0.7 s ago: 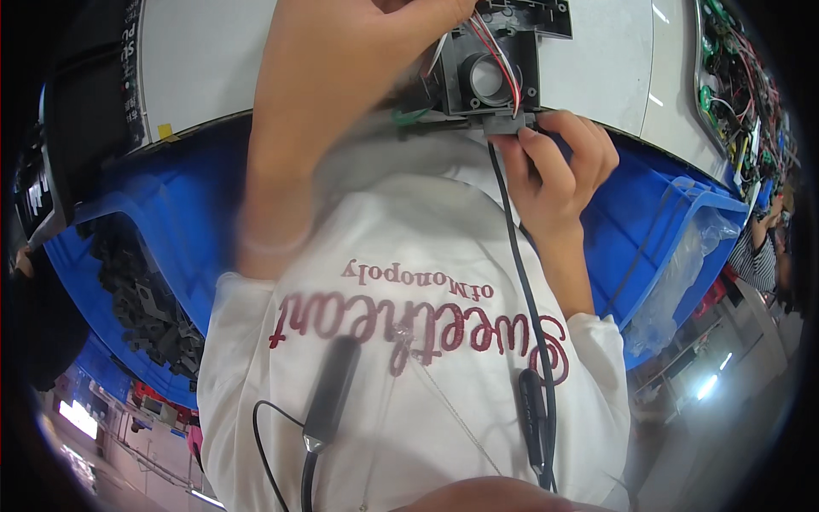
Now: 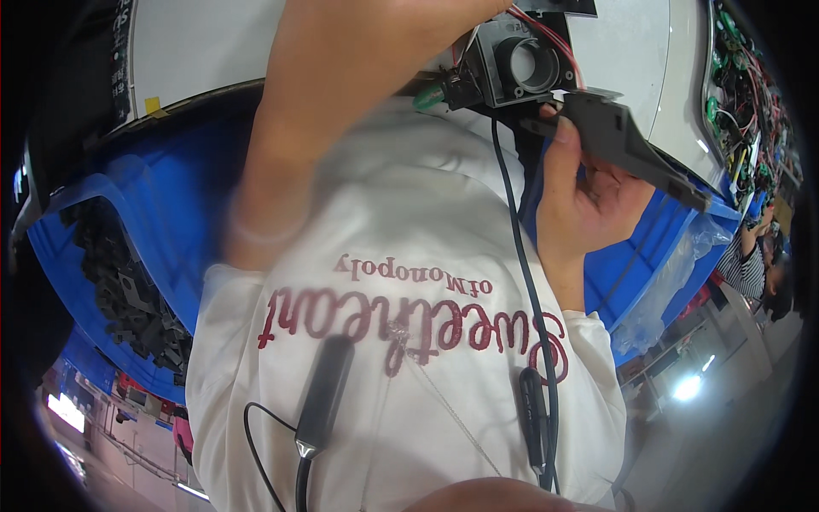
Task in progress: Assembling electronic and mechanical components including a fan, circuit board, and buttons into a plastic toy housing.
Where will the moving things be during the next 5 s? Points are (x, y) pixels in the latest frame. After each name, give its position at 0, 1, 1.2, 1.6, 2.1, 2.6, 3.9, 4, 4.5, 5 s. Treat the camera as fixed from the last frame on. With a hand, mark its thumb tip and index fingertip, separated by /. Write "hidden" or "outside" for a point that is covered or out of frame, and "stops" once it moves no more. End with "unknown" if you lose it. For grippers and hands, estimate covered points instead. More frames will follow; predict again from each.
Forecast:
black plastic toy housing with round socket: (526, 41) (524, 49) (525, 38) (502, 53) (526, 45) (521, 46) (521, 60) (523, 57) (537, 60) (544, 65)
gray plastic cover with long tapered arm: (617, 141) (562, 159) stops
small black switch with red wires: (461, 90) (461, 90) (461, 90) (517, 75) outside outside (550, 17) (552, 24) hidden hidden
small circuit board with wires: hidden hidden hidden hidden hidden hidden hidden outside (534, 9) (540, 7)
left hand: outside outside outside outside outside outside (491, 6)/outside (492, 15)/outside (520, 22)/outside (532, 28)/outside
right hand: (556, 122)/(598, 113) (630, 97)/(628, 67) (544, 124)/(526, 57) (529, 109)/(520, 62) (631, 17)/outside (578, 29)/outside (573, 36)/(571, 11) (574, 24)/outside (558, 32)/outside (552, 33)/outside

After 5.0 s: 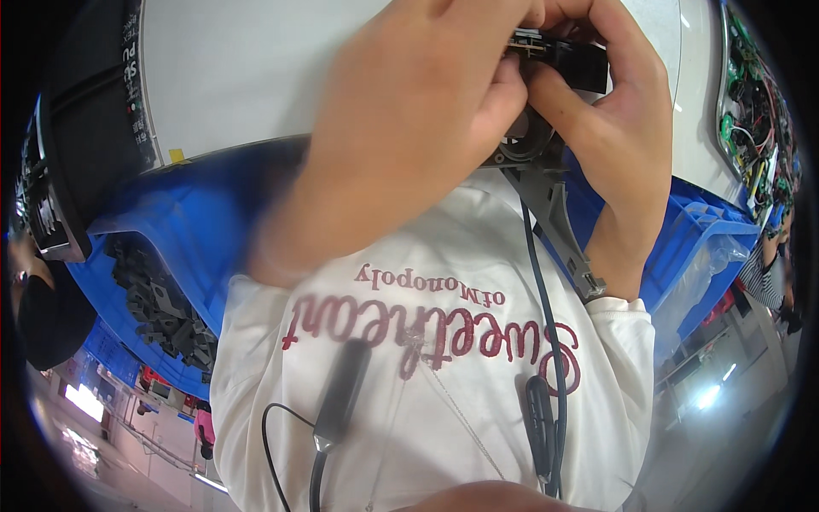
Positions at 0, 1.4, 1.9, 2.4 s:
black plastic toy housing with round socket: (532, 108) (533, 93) (539, 88) (539, 89)
round green speaker with white wires: hidden (559, 125) (605, 119) (594, 125)
small circuit board with wires: (527, 45) (550, 20) (562, 24) (563, 26)
left hand: (519, 71)/(521, 23) (538, 61)/outside (550, 153)/outside (545, 154)/outside
right hand: (542, 70)/(539, 22) (570, 83)/(586, 54) (599, 63)/(599, 39) (601, 92)/(595, 66)

